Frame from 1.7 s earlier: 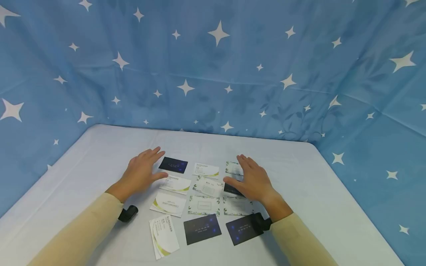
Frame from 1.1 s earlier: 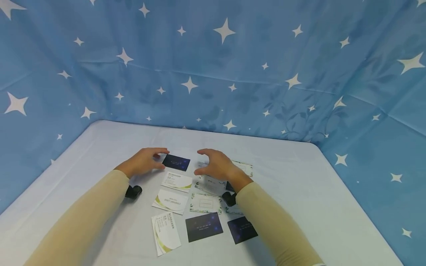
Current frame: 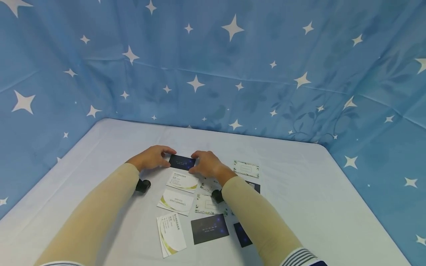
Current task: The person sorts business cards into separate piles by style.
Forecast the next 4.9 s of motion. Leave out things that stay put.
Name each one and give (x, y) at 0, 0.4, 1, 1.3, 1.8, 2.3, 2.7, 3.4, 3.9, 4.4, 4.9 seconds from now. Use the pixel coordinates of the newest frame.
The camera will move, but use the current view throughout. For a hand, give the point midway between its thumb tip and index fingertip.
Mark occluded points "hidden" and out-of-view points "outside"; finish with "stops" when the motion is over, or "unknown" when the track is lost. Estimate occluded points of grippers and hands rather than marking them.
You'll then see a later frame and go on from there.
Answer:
dark blue business card: (182, 163) (180, 158) (177, 148) stops
dark blue business card: (210, 228) (210, 228) (210, 228) (210, 228) (210, 228) (210, 228) (210, 228) (210, 228) (209, 228) (209, 226) (208, 213)
left hand: (176, 159) (175, 158) (171, 147) (172, 148) (171, 147) (177, 147) (188, 175) (203, 211) (204, 217) (204, 220) (202, 216)
right hand: (192, 164) (191, 159) (189, 149) (189, 150) (188, 148) (195, 147) (208, 182) (216, 228) (216, 227) (217, 225) (217, 213)

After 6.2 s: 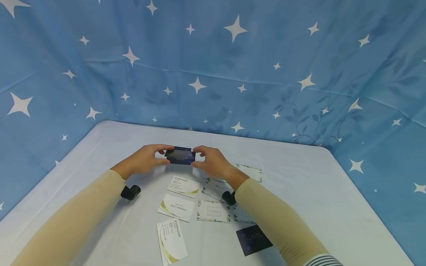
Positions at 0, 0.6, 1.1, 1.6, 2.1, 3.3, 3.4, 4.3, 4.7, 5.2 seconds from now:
left hand: (175, 155) (173, 146) (173, 147) (173, 148) (173, 149) (223, 175) (228, 178) (245, 191) stops
right hand: (195, 157) (189, 149) (189, 150) (190, 151) (190, 151) (253, 182) (258, 187) (264, 199) stops

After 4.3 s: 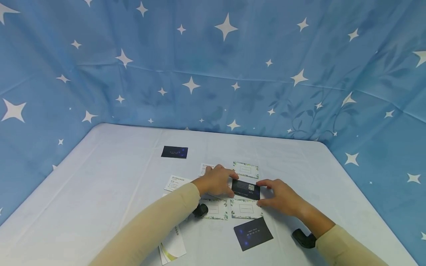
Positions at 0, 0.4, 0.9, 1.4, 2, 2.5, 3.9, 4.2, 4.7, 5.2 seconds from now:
dark business card with QR code: (246, 190) (245, 190) (246, 189) (247, 184) (232, 172) (211, 162) (172, 151) stops
left hand: (241, 188) (240, 188) (241, 186) (240, 180) (224, 170) (204, 160) (168, 149) stops
right hand: (260, 195) (260, 195) (260, 194) (261, 188) (249, 173) (227, 162) (187, 151) stops

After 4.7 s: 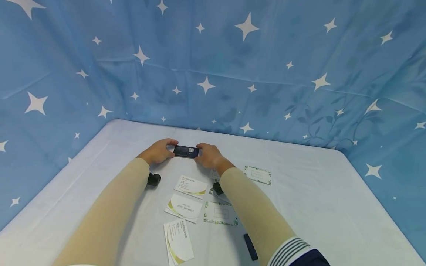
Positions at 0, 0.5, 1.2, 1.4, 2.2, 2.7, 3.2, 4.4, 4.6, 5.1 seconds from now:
dark blue business card: (250, 247) (250, 247) (250, 247) (250, 247) (250, 247) (279, 253) (276, 252) (238, 197) (224, 181) (199, 155)
left hand: (179, 148) (178, 149) (193, 148) (204, 153) (244, 209) (255, 235) (253, 239) (229, 190) (216, 176) (194, 153)
right hand: (198, 152) (198, 152) (208, 151) (217, 157) (263, 214) (273, 240) (273, 242) (252, 194) (238, 179) (211, 156)

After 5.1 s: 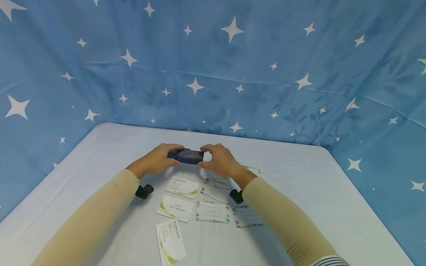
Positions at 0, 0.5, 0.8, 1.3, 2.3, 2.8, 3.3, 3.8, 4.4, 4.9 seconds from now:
dark blue business card: (190, 157) (178, 149) (176, 151) (176, 150) (175, 152) (176, 151) (183, 151) stops
left hand: (185, 155) (174, 148) (171, 150) (170, 150) (171, 151) (171, 151) (173, 151) (175, 152) (208, 169) (210, 172)
right hand: (202, 157) (190, 149) (187, 151) (187, 151) (189, 153) (189, 153) (202, 148) (220, 161) (227, 176) (227, 175)

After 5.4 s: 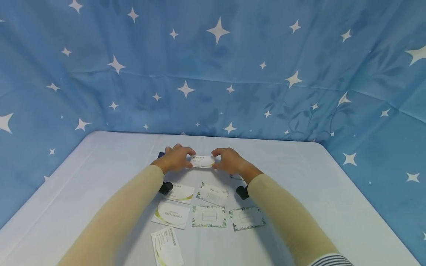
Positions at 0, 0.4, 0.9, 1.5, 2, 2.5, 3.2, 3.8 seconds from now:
left hand: (197, 161) (194, 160) (193, 159) (188, 161) (173, 190) stops
right hand: (214, 161) (211, 159) (210, 159) (205, 164) (191, 189) (189, 195) (188, 193) (189, 190)

